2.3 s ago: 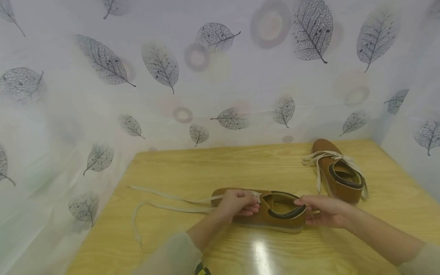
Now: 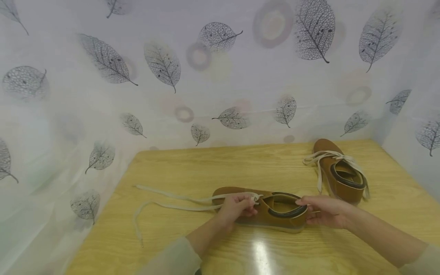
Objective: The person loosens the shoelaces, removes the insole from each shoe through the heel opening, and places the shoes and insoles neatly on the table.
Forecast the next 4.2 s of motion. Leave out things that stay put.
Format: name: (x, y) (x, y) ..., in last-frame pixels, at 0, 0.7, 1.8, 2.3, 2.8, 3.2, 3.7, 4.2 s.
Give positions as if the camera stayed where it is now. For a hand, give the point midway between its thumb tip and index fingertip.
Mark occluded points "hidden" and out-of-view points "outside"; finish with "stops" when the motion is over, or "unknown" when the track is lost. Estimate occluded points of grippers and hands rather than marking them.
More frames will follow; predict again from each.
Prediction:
long white shoelace: (202, 204) (203, 204) (210, 194) (217, 183) (213, 182) (206, 180) (198, 183) (191, 184)
left hand: (255, 204) (256, 198) (231, 177) (223, 177) (211, 177) (201, 174) (187, 175) (173, 177)

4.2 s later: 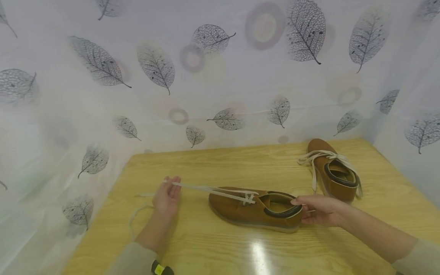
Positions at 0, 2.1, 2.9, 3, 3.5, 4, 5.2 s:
long white shoelace: (186, 186) (178, 206) (173, 209) stops
left hand: (169, 179) (115, 195) (165, 170) (173, 169) (214, 175) (245, 196) (246, 201)
right hand: (291, 205) (294, 205) (295, 204) (294, 204) (294, 204) (293, 204) (282, 207)

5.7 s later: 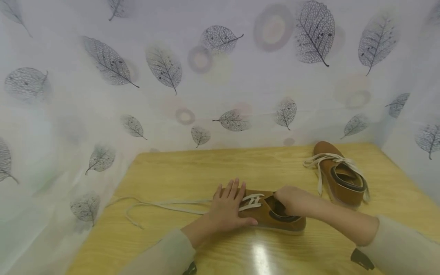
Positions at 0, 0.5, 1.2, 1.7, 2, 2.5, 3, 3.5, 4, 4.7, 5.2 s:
tan insole: hidden (275, 207) (285, 204) (292, 203) (297, 203) (295, 204) (295, 202) (302, 201) (307, 201) (310, 200) (315, 199)
right hand: (284, 211) (283, 210) (281, 197) (297, 195) (307, 196) (303, 201) (295, 213) (301, 211) (314, 210) (299, 214) (308, 211)

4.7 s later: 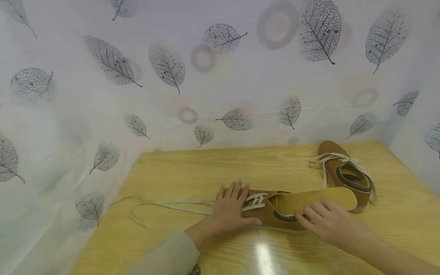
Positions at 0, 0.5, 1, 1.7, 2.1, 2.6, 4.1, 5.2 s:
tan insole: (315, 201) (315, 195) (321, 198) (325, 199) (339, 202) (376, 213) (363, 230) (388, 228)
right hand: (303, 215) (313, 213) (322, 213) (316, 215) (334, 215) (376, 233) (365, 234) (298, 194)

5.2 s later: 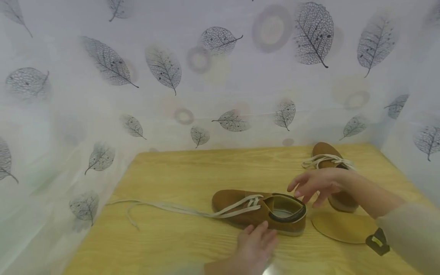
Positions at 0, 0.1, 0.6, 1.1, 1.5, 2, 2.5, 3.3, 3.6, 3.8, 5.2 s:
brown shoe with untied laces: (260, 212) (260, 212) (253, 208) (240, 204) (227, 197) (214, 191) (202, 185) (187, 176) (183, 173) (179, 174) (176, 172)
left hand: (259, 226) (261, 226) (257, 220) (242, 214) (224, 205) (208, 198) (191, 188) (178, 174) (171, 173) (167, 175) (185, 162)
right hand: (292, 194) (288, 195) (277, 199) (262, 197) (247, 192) (231, 188) (214, 184) (192, 179) (186, 176) (182, 176) (212, 163)

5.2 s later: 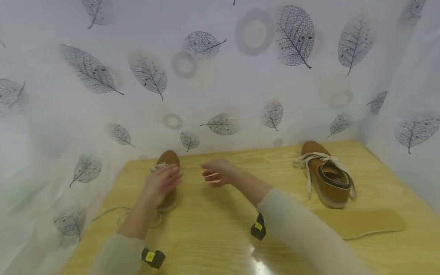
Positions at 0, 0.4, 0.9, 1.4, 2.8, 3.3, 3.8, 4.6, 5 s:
brown shoe with tied laces: (327, 173) (327, 173) (327, 173) (327, 173) (327, 173) (327, 173) (327, 174) (310, 175) (304, 174)
left hand: (174, 168) (192, 172) (209, 170) (233, 169) (302, 179) (317, 182) (329, 184) (308, 180) (303, 181)
right hand: (202, 167) (223, 161) (255, 157) (284, 158) (355, 163) (350, 176) (345, 180) (330, 180) (322, 181)

